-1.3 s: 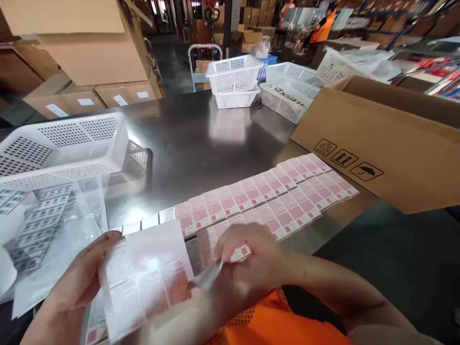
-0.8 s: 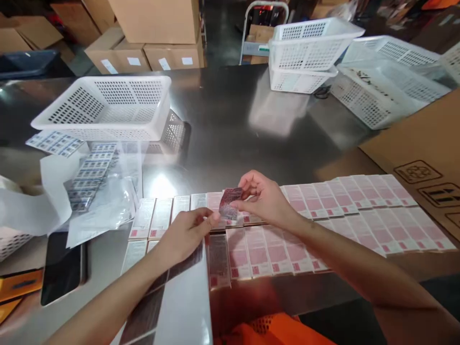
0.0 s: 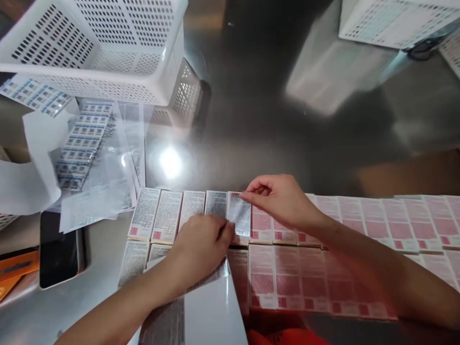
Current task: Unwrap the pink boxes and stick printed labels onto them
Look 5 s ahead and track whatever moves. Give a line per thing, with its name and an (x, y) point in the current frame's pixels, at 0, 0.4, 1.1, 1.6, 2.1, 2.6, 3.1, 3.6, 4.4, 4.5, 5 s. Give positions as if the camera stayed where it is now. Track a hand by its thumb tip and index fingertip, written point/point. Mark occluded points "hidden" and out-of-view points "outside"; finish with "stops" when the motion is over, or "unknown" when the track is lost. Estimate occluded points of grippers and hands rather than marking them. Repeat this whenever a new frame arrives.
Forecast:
white label backing sheet: (198, 311) (198, 306) (198, 305) (197, 302) (197, 306) (202, 316) (206, 335) outside outside outside outside
left hand: (230, 223)/(226, 245) (229, 222)/(224, 244) (230, 222)/(222, 244) (230, 223)/(222, 244) (231, 224)/(224, 244) (234, 223)/(218, 242) (240, 221)/(218, 240) (237, 227)/(211, 244) (165, 271)/(170, 300) (171, 279)/(178, 297) (206, 324)/(199, 287)
right hand: (238, 193)/(245, 199) (238, 193)/(243, 198) (237, 194)/(243, 198) (238, 194)/(245, 195) (240, 193)/(247, 177) (237, 208)/(242, 182) (238, 208)/(243, 181) (244, 210)/(248, 182) (242, 344)/(238, 263) outside/(233, 306) (231, 344)/(230, 316)

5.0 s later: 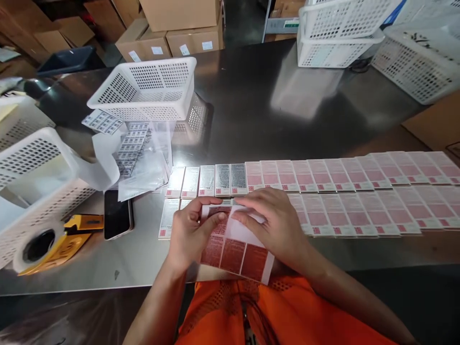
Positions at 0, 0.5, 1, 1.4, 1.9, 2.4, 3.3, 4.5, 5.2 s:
white label backing sheet: (236, 243) (237, 247) (244, 247) (246, 246) (247, 244) (248, 238) (186, 248) (248, 276) (248, 274)
silver printed label: (218, 220) (222, 227) (230, 227) (231, 226) (233, 226) (236, 222) (294, 259) (261, 210) (259, 211)
silver printed label: (254, 263) (255, 267) (264, 260) (267, 258) (265, 254) hidden hidden hidden hidden
silver printed label: (232, 256) (234, 262) (244, 258) (248, 253) (249, 249) (254, 243) hidden hidden hidden
left hand: (223, 212)/(217, 203) (227, 215)/(223, 209) (230, 216)/(227, 211) (231, 215)/(229, 210) (230, 221)/(229, 214) (233, 219)/(230, 214) (182, 185)/(172, 200) (256, 217)/(255, 237) (254, 218)/(256, 237)
right hand: (237, 212)/(236, 204) (240, 215)/(238, 210) (249, 211)/(244, 213) (252, 210)/(248, 216) (255, 211)/(252, 220) (258, 214)/(251, 212) (299, 261)/(320, 263) (262, 195)/(267, 199) (263, 196)/(267, 198)

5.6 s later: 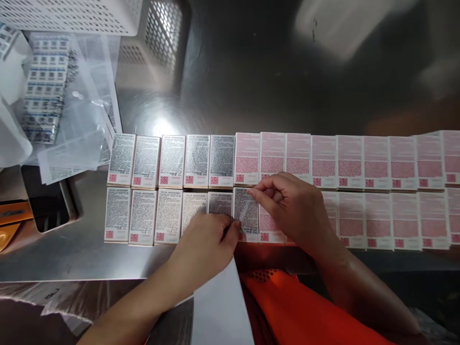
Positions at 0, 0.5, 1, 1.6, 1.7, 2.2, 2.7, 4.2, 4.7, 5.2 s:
white label backing sheet: (214, 307) (215, 309) (221, 323) (224, 340) (224, 336) (185, 315) (226, 266) hidden (238, 277) hidden
silver printed label: (246, 211) (245, 210) (243, 209) (241, 208) (241, 209) (253, 220) hidden hidden hidden (251, 213)
silver printed label: hidden hidden hidden hidden hidden hidden (257, 294) outside (311, 313) hidden
silver printed label: hidden hidden hidden hidden hidden hidden (224, 293) outside (245, 341) hidden
left hand: (236, 222)/(239, 244) (238, 220)/(238, 243) (239, 220)/(232, 245) (240, 220)/(229, 245) (240, 220)/(226, 248) (158, 196)/(159, 211) (165, 247)/(148, 200) unknown
right hand: (254, 189)/(260, 195) (257, 189)/(266, 174) (247, 202)/(258, 176) (248, 209)/(259, 180) (247, 208)/(260, 180) (246, 233)/(253, 198) (259, 224)/(268, 201) outside/(224, 314) (304, 320)/(330, 314) unknown

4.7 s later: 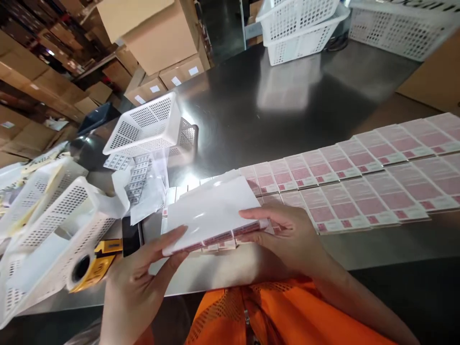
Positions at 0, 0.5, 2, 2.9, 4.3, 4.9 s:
white label backing sheet: (212, 213) (196, 273) (233, 258) (231, 258) (214, 258) (210, 252)
silver printed label: (247, 230) (237, 267) (237, 230) (234, 215) (226, 251) (245, 170)
silver printed label: (218, 240) (203, 277) hidden hidden hidden hidden
left hand: (179, 251)/(174, 227) (146, 281)/(144, 272) (226, 226)/(229, 230) (219, 230)/(225, 231) (203, 210)/(213, 200) (227, 189)/(229, 185)
right hand: (243, 232)/(239, 214) (249, 251)/(241, 245) (240, 228)/(241, 223) (251, 223)/(239, 223) (238, 262)/(238, 270) (245, 175)/(253, 166)

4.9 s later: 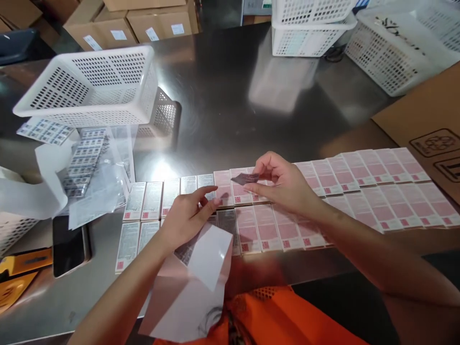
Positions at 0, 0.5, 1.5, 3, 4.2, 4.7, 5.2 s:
white label backing sheet: (193, 280) (202, 256) (216, 237) (218, 238) (200, 297) (201, 292) (195, 282)
silver printed label: (245, 178) (224, 180) (224, 185) stops
left hand: (219, 197)/(218, 189) (218, 191)/(214, 207) (217, 194)/(217, 209) (218, 194)/(216, 210) (193, 210)/(185, 233) (193, 197)/(192, 215) (191, 236)/(178, 218)
right hand: (245, 185)/(256, 175) (223, 174)/(232, 167) (222, 169)/(229, 174) (222, 170)/(228, 174) (224, 189)/(223, 166) (212, 245)/(206, 209) (223, 237)/(219, 233)

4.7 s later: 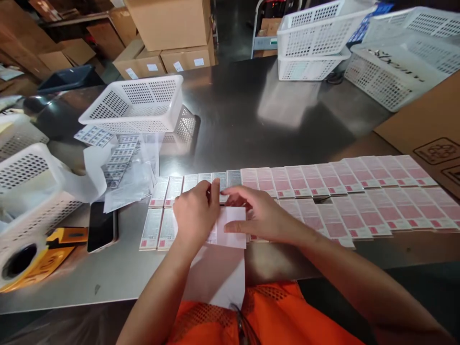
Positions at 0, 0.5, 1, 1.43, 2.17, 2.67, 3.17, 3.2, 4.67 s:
white label backing sheet: (217, 257) (213, 247) (226, 247) (231, 249) (232, 248) (223, 247) (158, 256) (154, 264) (238, 284)
silver printed label: hidden (219, 222) (226, 218) (229, 216) (232, 218) (223, 230) (277, 233) (281, 220) (257, 217)
left hand: (213, 182)/(210, 200) (210, 213)/(199, 199) (213, 217)/(206, 209) (217, 219)/(210, 214) (219, 223)/(216, 222) (200, 202)/(193, 200) (178, 195)/(174, 201) (180, 191)/(176, 203) (251, 222)/(248, 240)
right hand: (227, 219)/(223, 192) (237, 212)/(233, 209) (247, 212)/(240, 213) (246, 211)/(243, 210) (248, 211)/(243, 217) (238, 238)/(233, 248) (288, 232)/(294, 222) (286, 223)/(295, 209) (254, 201)/(258, 205)

